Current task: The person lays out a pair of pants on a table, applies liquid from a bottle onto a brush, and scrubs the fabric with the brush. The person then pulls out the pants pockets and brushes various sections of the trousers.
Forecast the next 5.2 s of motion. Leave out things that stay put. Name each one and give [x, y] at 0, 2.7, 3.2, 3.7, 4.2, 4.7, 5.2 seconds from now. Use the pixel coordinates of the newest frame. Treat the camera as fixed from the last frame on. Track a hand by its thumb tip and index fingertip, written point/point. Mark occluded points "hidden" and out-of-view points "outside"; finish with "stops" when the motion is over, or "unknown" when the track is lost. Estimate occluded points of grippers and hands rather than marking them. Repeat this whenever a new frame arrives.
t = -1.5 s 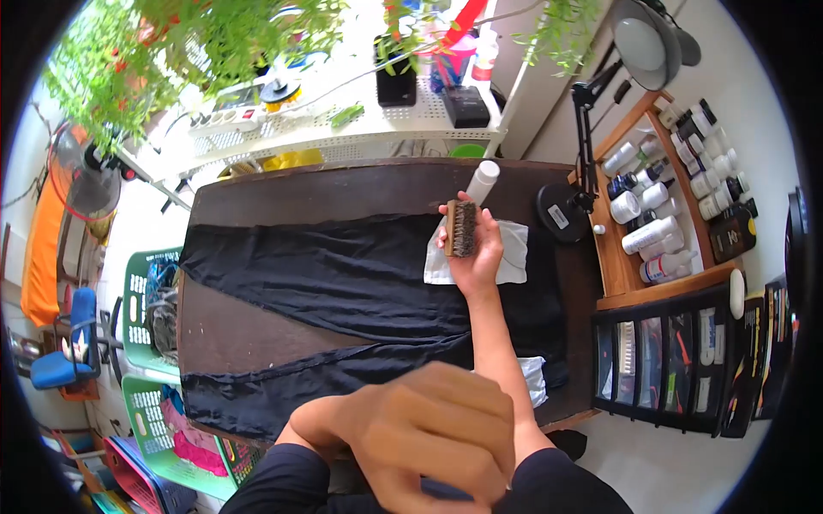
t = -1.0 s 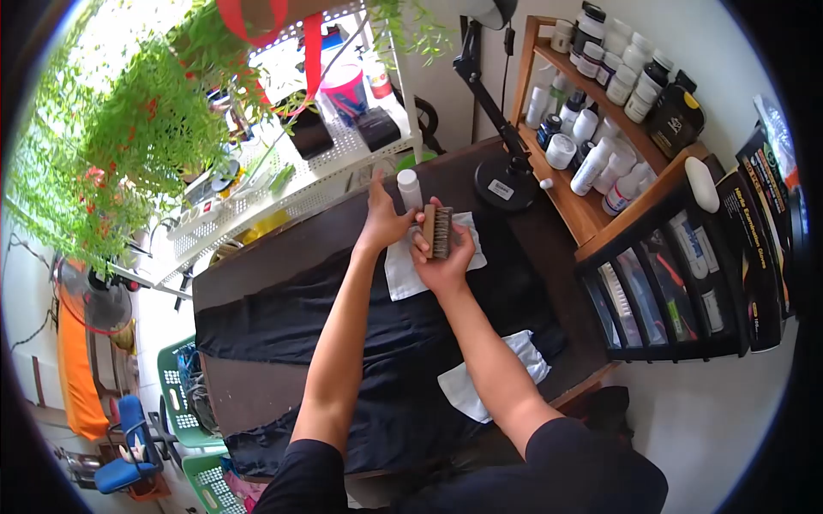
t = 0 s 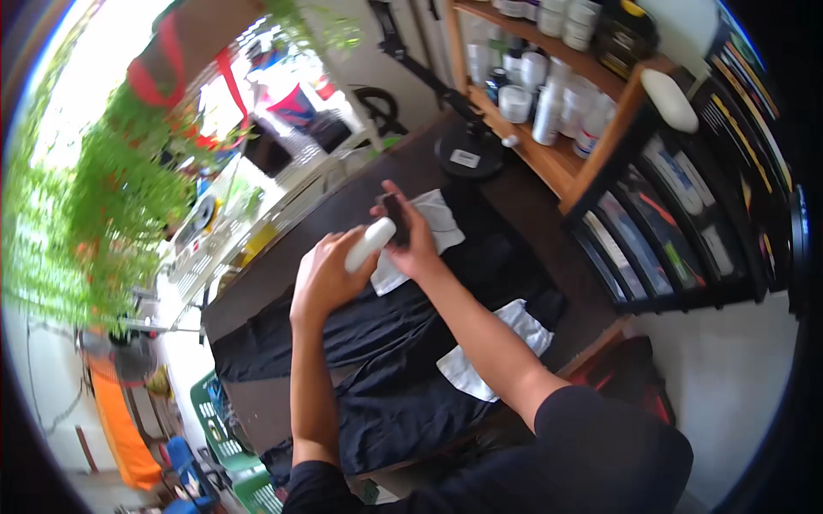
wooden scrub brush: [395, 218] hidden [343, 260] [329, 298] [335, 276] [342, 258] [349, 254]
white plastic bottle: [369, 244] [515, 188] stops

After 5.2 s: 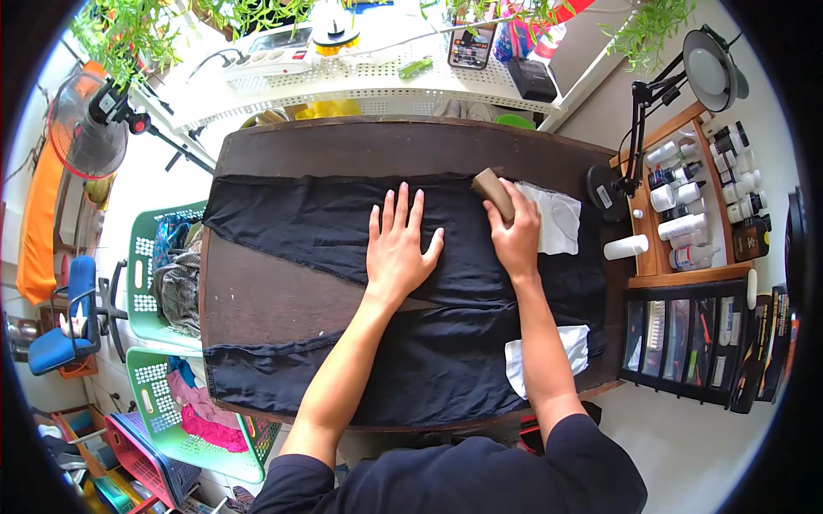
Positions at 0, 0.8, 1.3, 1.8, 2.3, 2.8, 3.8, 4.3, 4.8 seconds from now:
wooden scrub brush: [494, 194] [493, 189] [494, 187] [492, 188] [494, 188] [489, 190] [459, 209] [470, 196] [475, 200]
right hand: [485, 209]/[497, 183] [486, 208]/[492, 184] [487, 206]/[495, 181] [484, 207]/[492, 182] [487, 205]/[494, 182] [484, 207]/[492, 183] [475, 214]/[479, 190] stops

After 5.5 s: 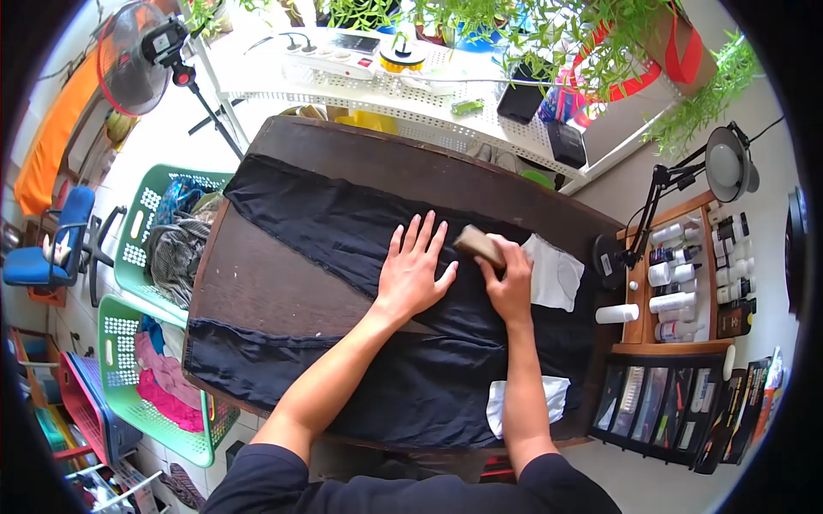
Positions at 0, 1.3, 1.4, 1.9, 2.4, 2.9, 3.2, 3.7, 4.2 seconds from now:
wooden scrub brush: [481, 245] [488, 242] [482, 248] [489, 243] [481, 244] [464, 243] [474, 270] [491, 307] [471, 321]
left hand: [451, 264]/[439, 222] [451, 266]/[440, 223] [451, 265]/[440, 222] [452, 265]/[440, 222] [453, 269]/[441, 220] [451, 255]/[436, 213] [450, 263]/[444, 232] [435, 322]/[428, 288] [434, 324]/[427, 290]
right hand: [492, 255]/[504, 235] [483, 263]/[490, 238] [482, 264]/[490, 238] [485, 262]/[494, 238] [484, 260]/[495, 238] [476, 261]/[484, 236] [486, 293]/[489, 272] [487, 321]/[498, 305] [491, 329]/[501, 305]

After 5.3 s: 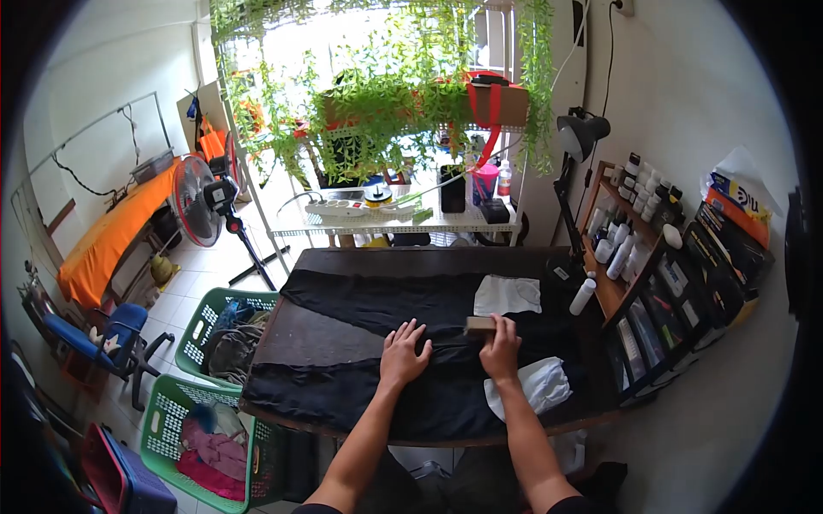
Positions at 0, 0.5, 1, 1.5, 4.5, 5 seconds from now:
right hand: [490, 337]/[493, 314] [490, 342]/[489, 320] [486, 343]/[483, 326] [471, 339]/[483, 328] stops

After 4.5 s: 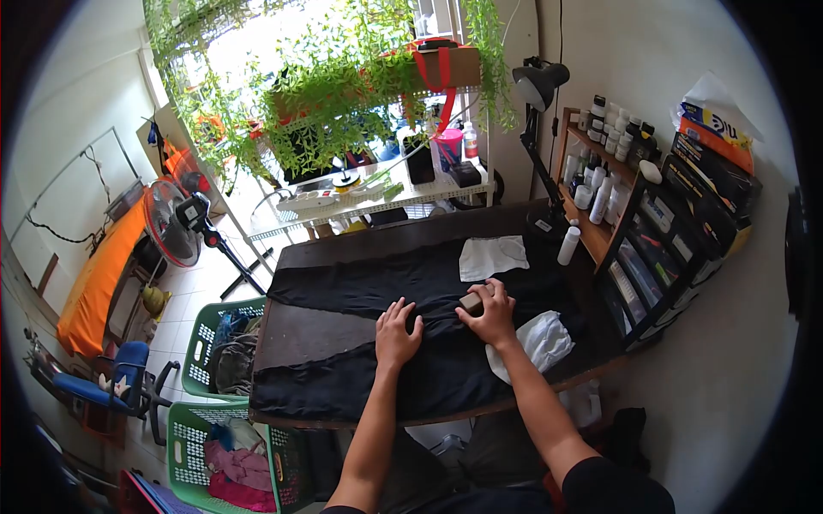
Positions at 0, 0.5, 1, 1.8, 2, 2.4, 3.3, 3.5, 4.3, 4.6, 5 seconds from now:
wooden scrub brush: [473, 302] [475, 300] [475, 301] [431, 322] [483, 323] [494, 326] [480, 312] [486, 298] [500, 311] [504, 308] [496, 320]
right hand: [458, 313]/[468, 292] [459, 312]/[470, 290] [463, 309]/[475, 288] [426, 343]/[421, 312] [462, 339]/[468, 310] [481, 337]/[490, 315] [472, 318]/[483, 296] [462, 321]/[470, 300] [498, 301]/[506, 283] [498, 311]/[502, 290] [499, 312]/[506, 294]

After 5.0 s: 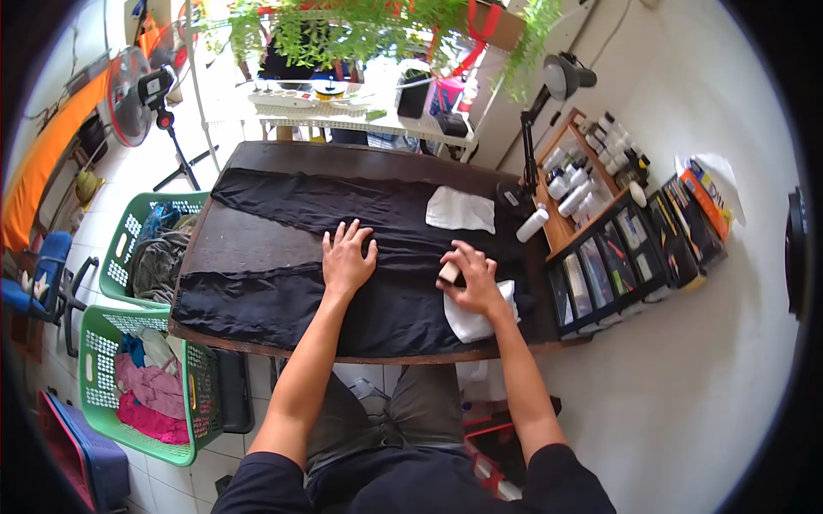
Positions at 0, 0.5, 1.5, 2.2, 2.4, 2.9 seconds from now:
wooden scrub brush: [451, 271] [424, 255] [403, 313] [408, 318] [408, 321] [415, 317]
left hand: [373, 245]/[367, 231] [372, 247]/[367, 231] [369, 245]/[366, 230] [387, 325]/[384, 307] [387, 328]/[384, 311] [380, 335]/[385, 315]
right hand: [456, 265]/[468, 249] [412, 264]/[426, 243] [400, 317]/[415, 289] [397, 337]/[403, 304] [400, 334]/[407, 301] [402, 330]/[414, 300]

